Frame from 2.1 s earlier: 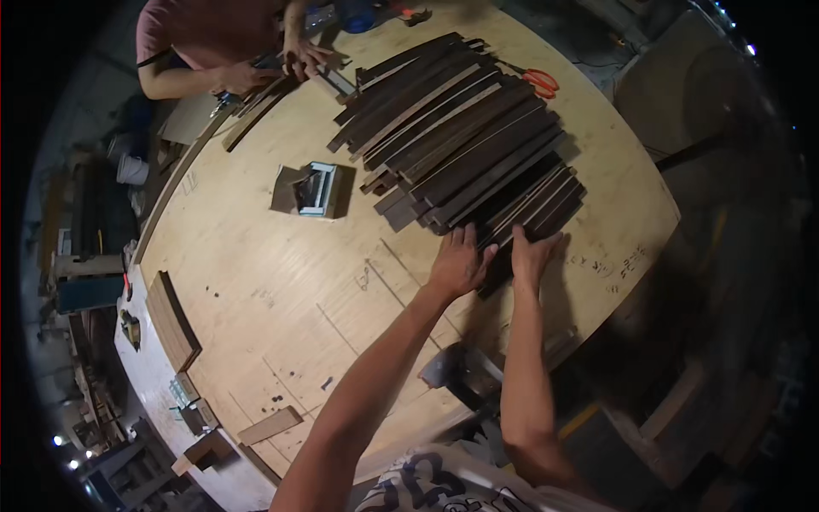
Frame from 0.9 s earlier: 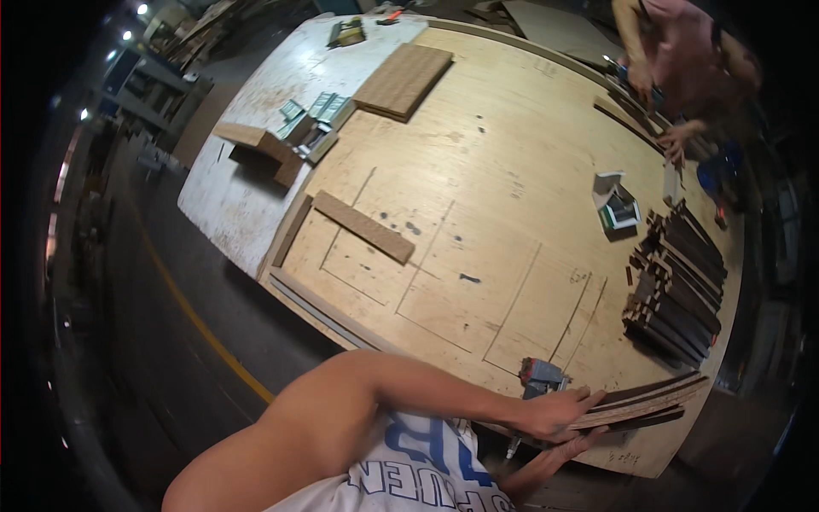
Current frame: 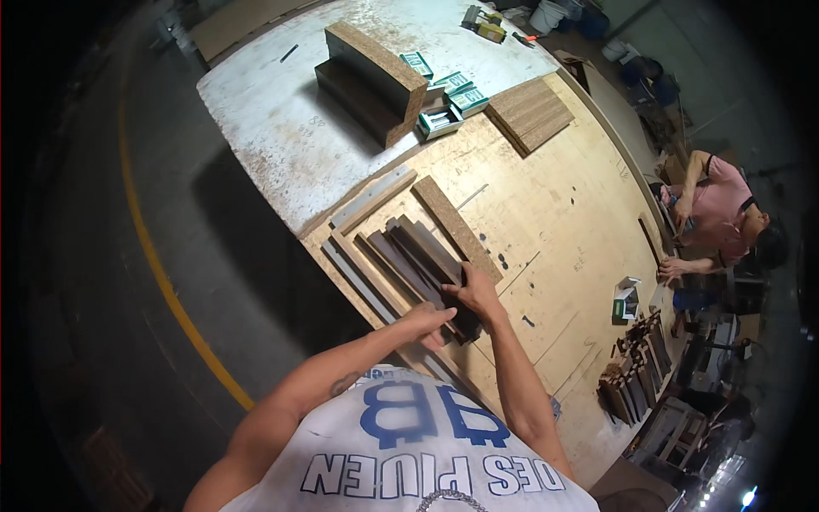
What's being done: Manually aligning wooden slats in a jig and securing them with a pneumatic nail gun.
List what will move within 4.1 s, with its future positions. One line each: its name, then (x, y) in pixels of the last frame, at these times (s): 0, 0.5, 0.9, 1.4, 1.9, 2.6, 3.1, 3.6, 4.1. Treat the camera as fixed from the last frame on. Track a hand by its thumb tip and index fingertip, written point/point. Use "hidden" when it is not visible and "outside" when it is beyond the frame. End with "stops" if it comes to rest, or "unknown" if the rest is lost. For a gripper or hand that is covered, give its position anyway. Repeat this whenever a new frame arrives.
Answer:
bundle of dark wooden slats: (422, 273) (425, 265) (442, 265) (456, 267) stops
set of particleboard slats: hidden hidden (412, 268) (410, 293) (403, 303) stops
left hand: (456, 303)/(445, 334) (421, 300)/(425, 284) (416, 289)/(436, 277) (400, 294)/(410, 282) (396, 299)/(395, 288) (395, 299)/(400, 291) (402, 296)/(399, 289) (401, 294)/(400, 287) (393, 298)/(393, 286)
right hand: (442, 289)/(460, 265) (454, 261)/(461, 256) (448, 321)/(460, 302) (436, 329)/(446, 316) (429, 335)/(434, 331) (430, 328)/(436, 328) (433, 325)/(443, 323) (436, 324)/(441, 324) (429, 334)/(436, 330)

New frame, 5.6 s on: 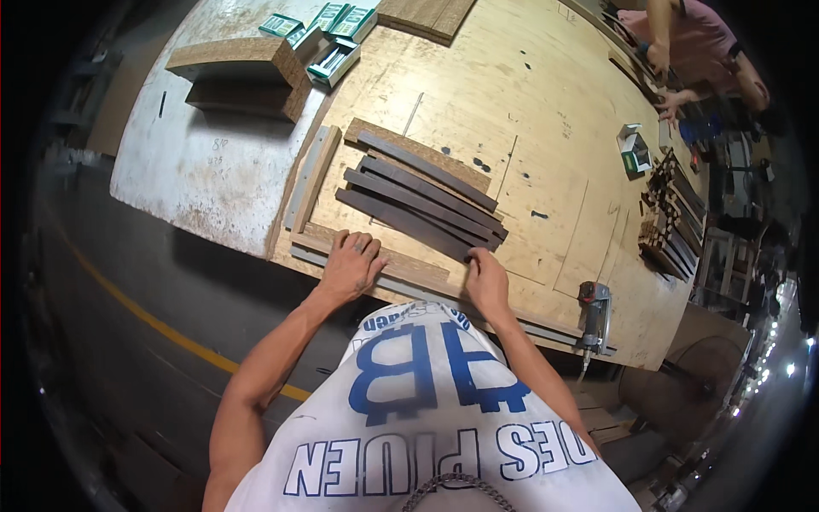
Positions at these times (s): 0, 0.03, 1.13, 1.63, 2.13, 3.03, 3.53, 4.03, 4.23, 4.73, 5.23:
gray and red pneumatic nail gun: (594, 315) (594, 315) (594, 315) (594, 315) (594, 315) (594, 315) (594, 315) (599, 310) (607, 304) (400, 270) (415, 271)
left hand: (385, 262)/(377, 247) (385, 262)/(377, 248) (382, 265)/(374, 247) (382, 242)/(374, 218) (413, 259)/(403, 244) (349, 238)/(350, 224) (335, 233)/(337, 223) (351, 238)/(354, 226) (355, 239)/(357, 227) (363, 241)/(362, 228) (367, 244)/(362, 230)
right hand: (469, 265)/(468, 260) (473, 264)/(473, 258) (461, 277)/(459, 260) (446, 260)/(451, 246) (464, 264)/(469, 255) (437, 271)/(435, 274) (435, 272)/(432, 275) (584, 315)/(611, 304) (594, 311)/(610, 305) (425, 293)/(427, 276) (440, 300)/(435, 275)

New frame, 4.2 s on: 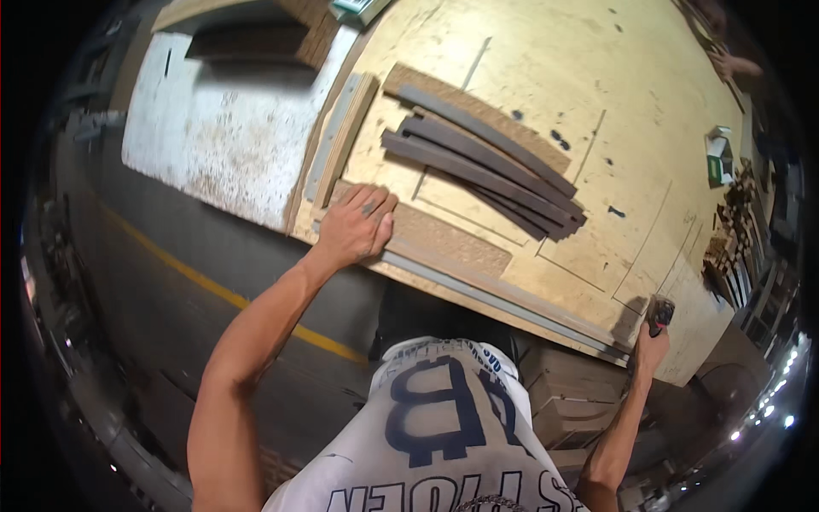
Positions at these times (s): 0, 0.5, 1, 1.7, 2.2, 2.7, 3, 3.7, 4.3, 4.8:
gray and red pneumatic nail gun: (659, 320) (434, 267) (450, 266) (436, 263) (427, 259) (426, 259) (417, 245) (410, 258) (417, 264) (608, 287)
left hand: (389, 215)/(394, 200) (400, 218)/(399, 202) stops
right hand: (643, 321)/(661, 318) (471, 294)/(475, 273) (486, 302)/(485, 270) (478, 298)/(480, 267) (477, 294)/(477, 265) (481, 300)/(480, 264) (478, 287)/(475, 257) (478, 297)/(474, 267) (484, 301)/(483, 254) (602, 298)/(622, 272)

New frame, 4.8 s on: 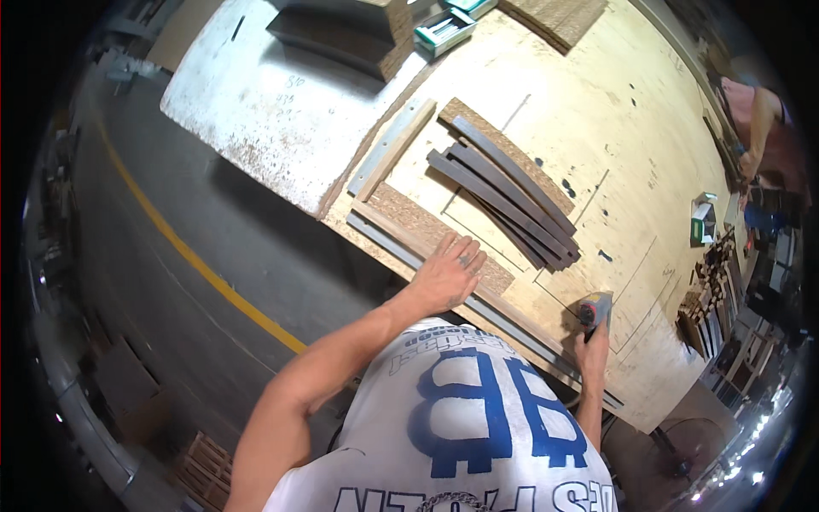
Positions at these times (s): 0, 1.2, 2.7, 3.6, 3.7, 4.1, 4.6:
set of particleboard slats: (435, 236) (454, 250) (551, 243) (492, 148) (514, 154) stops
set of particleboard slats: hidden hidden hidden hidden hidden (479, 215) (436, 238)
left hand: (480, 279)/(482, 254) (405, 197)/(393, 179) (488, 169)/(488, 146) (464, 229)/(481, 196) (446, 209)/(472, 183) (444, 194)/(465, 180) (389, 220)/(410, 205)
right hand: (583, 333)/(603, 311) (533, 297)/(531, 290) (559, 296)/(582, 278) (523, 198)/(544, 172) (518, 237)/(538, 203) (512, 242)/(526, 222) (474, 274)/(475, 253)

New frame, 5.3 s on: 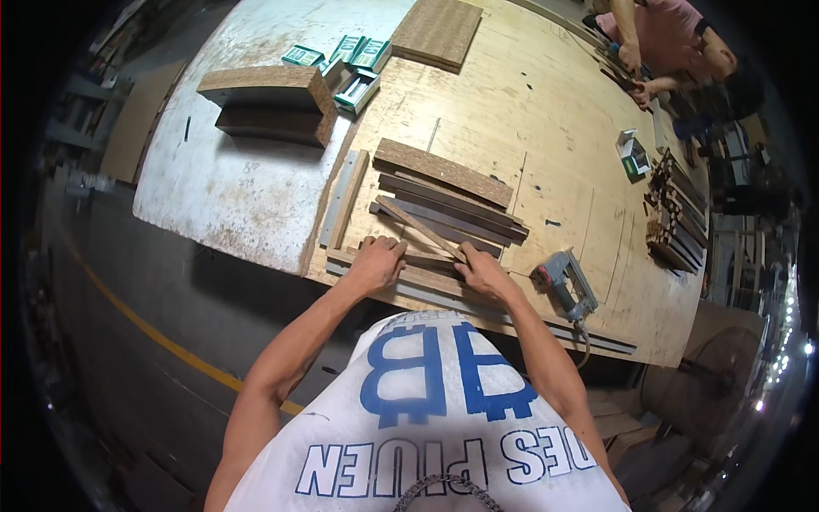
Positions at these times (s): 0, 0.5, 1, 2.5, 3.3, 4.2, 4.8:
left hand: (400, 266)/(401, 247) (402, 262)/(395, 216) (406, 265)/(406, 253) (415, 268)/(406, 250) (382, 260)/(379, 241) (400, 261)/(393, 250) (401, 258)/(395, 250)
right hand: (457, 265)/(464, 254) (466, 263)/(471, 251) (453, 269)/(456, 257) (481, 276)/(481, 289) (466, 283)/(483, 291) (484, 286)/(479, 295) (468, 291)/(489, 288)

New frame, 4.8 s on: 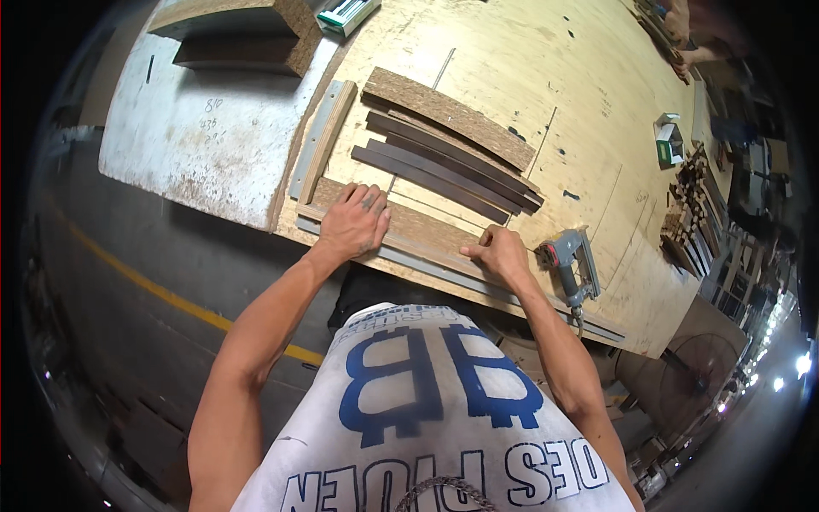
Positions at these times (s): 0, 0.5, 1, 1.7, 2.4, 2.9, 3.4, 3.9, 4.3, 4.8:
gray and red pneumatic nail gun: (569, 265) (569, 265) (569, 265) (564, 250) (523, 255) (439, 261) (444, 254) (440, 257) (441, 252) (445, 240)
left hand: (387, 213)/(381, 201) (387, 211)/(384, 201) (386, 212)/(384, 201) (378, 213)/(377, 198) (392, 252)/(382, 197) stops
right hand: (462, 253)/(486, 252) (399, 227)/(418, 207) (421, 231)/(447, 221) (562, 266)/(584, 244) (528, 279)/(529, 264) (448, 277)/(451, 253) (447, 274)/(454, 249) (448, 279)/(448, 246) (449, 271)/(448, 242) (449, 260)/(450, 234)

